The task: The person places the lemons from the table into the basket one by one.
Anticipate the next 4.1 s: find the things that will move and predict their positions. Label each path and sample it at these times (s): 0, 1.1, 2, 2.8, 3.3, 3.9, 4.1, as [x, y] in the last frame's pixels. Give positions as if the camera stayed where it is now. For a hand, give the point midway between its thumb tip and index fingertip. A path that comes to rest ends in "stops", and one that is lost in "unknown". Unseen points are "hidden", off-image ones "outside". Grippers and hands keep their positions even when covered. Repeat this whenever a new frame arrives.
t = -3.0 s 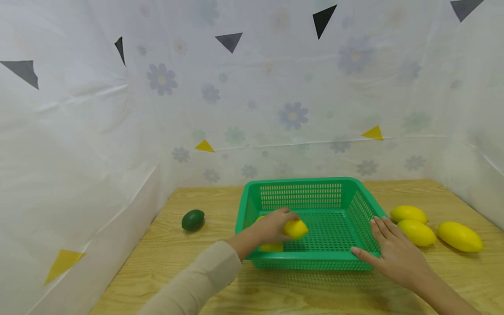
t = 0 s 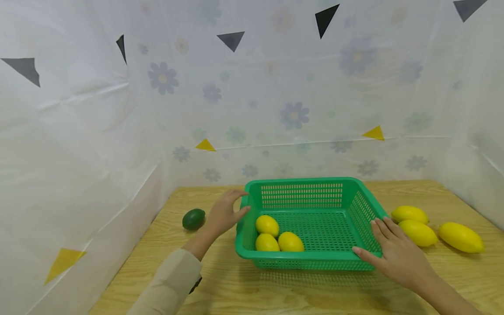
left hand: [251, 201] [218, 199] [204, 211] [197, 217] stops

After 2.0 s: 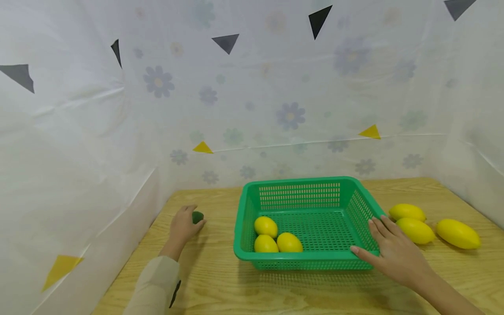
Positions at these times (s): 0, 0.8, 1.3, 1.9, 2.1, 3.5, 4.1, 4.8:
dark green lemon: [194, 218] [194, 219] [195, 219] [196, 220] [197, 221] [200, 218] [203, 216] [207, 211]

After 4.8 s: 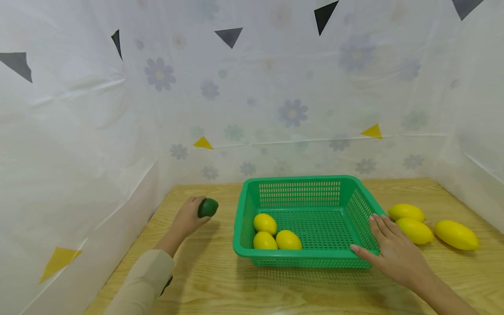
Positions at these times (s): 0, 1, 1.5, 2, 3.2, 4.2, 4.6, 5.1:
dark green lemon: [207, 207] [213, 194] [216, 190] [224, 189] [250, 190] [271, 197] [278, 202] [287, 207]
left hand: [210, 208] [216, 194] [220, 190] [227, 189] [254, 191] [275, 198] [282, 202] [290, 207]

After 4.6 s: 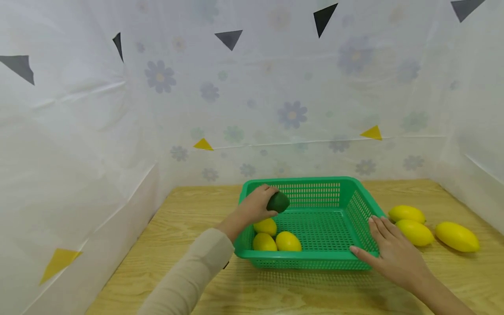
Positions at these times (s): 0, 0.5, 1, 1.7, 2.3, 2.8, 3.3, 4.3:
dark green lemon: [278, 203] [287, 209] [297, 218] [310, 233] [317, 242] [317, 245] stops
left hand: [282, 203] [290, 209] [301, 218] [314, 232] [321, 242] [321, 247] [319, 238] [281, 212]

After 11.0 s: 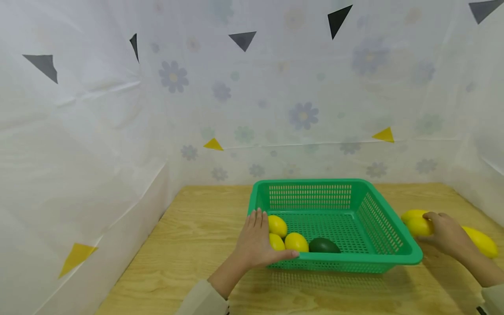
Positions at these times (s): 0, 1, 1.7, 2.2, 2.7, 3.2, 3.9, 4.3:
yellow lemon: [421, 227] [417, 210] [413, 201] [407, 196] [397, 194] [389, 194] [374, 195] [368, 198]
right hand: [425, 228] [422, 212] [417, 201] [411, 197] [400, 194] [391, 194] [376, 196] [370, 198]

